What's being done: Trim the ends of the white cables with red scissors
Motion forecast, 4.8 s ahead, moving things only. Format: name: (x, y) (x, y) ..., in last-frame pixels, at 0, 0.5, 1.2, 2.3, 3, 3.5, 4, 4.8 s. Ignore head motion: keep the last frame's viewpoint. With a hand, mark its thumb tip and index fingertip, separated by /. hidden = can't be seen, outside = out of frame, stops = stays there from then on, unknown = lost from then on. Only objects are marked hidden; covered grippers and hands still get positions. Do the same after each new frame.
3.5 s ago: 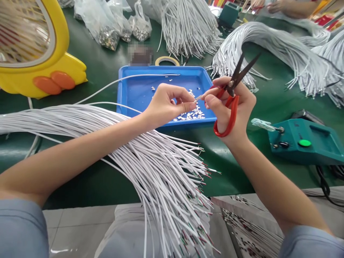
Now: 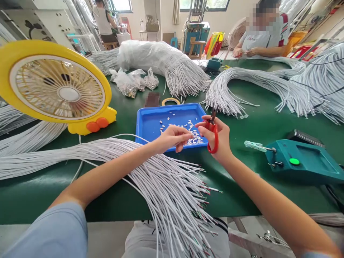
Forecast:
red-handled scissors: (212, 128) (209, 131) (204, 134) (207, 130) (195, 137) (195, 138) (205, 132) (206, 132)
single white cable: (129, 135) (140, 135) (140, 136) (139, 135) (139, 135) (140, 134) (139, 135) (143, 139)
left hand: (197, 137)/(194, 142) (196, 138)/(190, 138) (188, 134)/(188, 137) (189, 137)/(190, 139) (188, 132)/(188, 133) (187, 133)/(190, 135) (186, 130)/(187, 131) (192, 137)/(191, 142)
right hand: (197, 128)/(201, 119) (192, 133)/(196, 123) (189, 134)/(194, 125) (191, 133)/(194, 124) (191, 137)/(186, 130) (191, 138)/(185, 129) (193, 131)/(193, 126) (189, 136)/(194, 127)

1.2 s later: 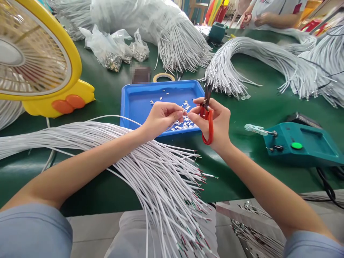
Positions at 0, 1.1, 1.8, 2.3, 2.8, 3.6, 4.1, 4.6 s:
red-handled scissors: (206, 113) (211, 108) (194, 117) (193, 120) (206, 111) (211, 110) (213, 107) (209, 109)
left hand: (186, 114)/(186, 117) (187, 118)/(188, 120) (186, 111)/(186, 113) (184, 112)/(188, 115) (183, 108)/(184, 110) (191, 118)/(189, 124) (189, 119)/(184, 119) (187, 117)/(186, 120)
right hand: (187, 113)/(194, 102) (189, 112)/(194, 101) (189, 117)/(182, 109) (189, 120)/(181, 109) (192, 111)/(191, 103) (187, 116)/(195, 104) (193, 108)/(197, 100) (186, 112)/(193, 103)

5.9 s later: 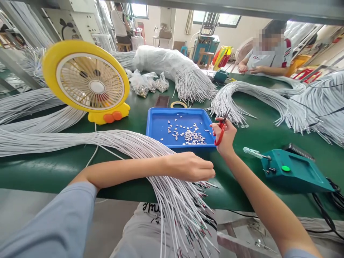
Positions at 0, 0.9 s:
red-handled scissors: (221, 128) (218, 145)
left hand: (212, 176)/(206, 174) (74, 143)/(78, 133)
right hand: (212, 123)/(214, 119) (219, 149)/(217, 139)

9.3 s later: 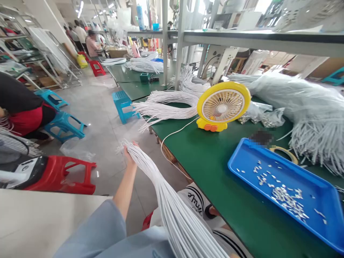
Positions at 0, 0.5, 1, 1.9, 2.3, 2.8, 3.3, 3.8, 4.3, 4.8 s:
bundle of white cables: (164, 195) (181, 140) (176, 153) (180, 143) (179, 141) (179, 141) (181, 141) (179, 139) (179, 134) (181, 135)

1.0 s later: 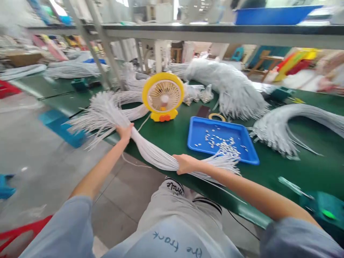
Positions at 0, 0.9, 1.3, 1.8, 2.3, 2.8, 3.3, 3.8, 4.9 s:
red-handled scissors: hidden (279, 206) (279, 206) (279, 206) (279, 206) (279, 206) (279, 206) (264, 197) (273, 171)
bundle of white cables: (148, 150) (145, 140) (145, 139) (145, 139) (147, 138) (145, 137) (142, 132) (145, 131) (146, 129)
left hand: (131, 121)/(127, 118) (185, 160)/(191, 142) (189, 156)/(190, 140) (191, 159)/(192, 139) (189, 157)/(195, 139) (189, 147)/(189, 141) (192, 145)/(196, 133) (179, 142)/(180, 128) (207, 147)/(207, 147)
right hand: (177, 172)/(175, 164) (202, 149)/(194, 143) (214, 183)/(213, 166) (205, 170)/(206, 163) (206, 150)/(206, 143) (223, 154)/(226, 148) (247, 174)/(244, 168) (262, 200)/(256, 191) (264, 156)/(267, 154)

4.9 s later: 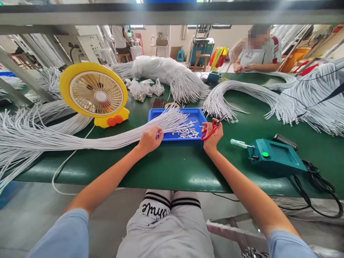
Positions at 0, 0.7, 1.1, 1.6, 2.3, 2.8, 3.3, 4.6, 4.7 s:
red-handled scissors: (211, 129) (200, 133) (188, 130) (180, 139) (183, 134) (182, 136) (183, 136) (178, 133) (178, 134)
single white cable: (132, 142) (135, 152) (138, 150) (134, 153) (132, 149) (142, 148) (143, 148) (140, 144) (139, 145)
left hand: (163, 134)/(164, 134) (187, 141)/(186, 142) (186, 143)/(185, 144) (188, 147)/(183, 145) (184, 142)/(183, 144) (184, 146)/(183, 147) (186, 150)/(182, 148) (182, 137)/(184, 136) (182, 137)/(184, 137)
right hand: (210, 123)/(212, 121) (191, 134)/(197, 130) (188, 137)/(194, 132) (185, 141)/(191, 133) (187, 138)/(192, 132) (184, 141)/(188, 134) (184, 141)/(187, 135) (182, 146)/(180, 139) (182, 146)/(180, 139)

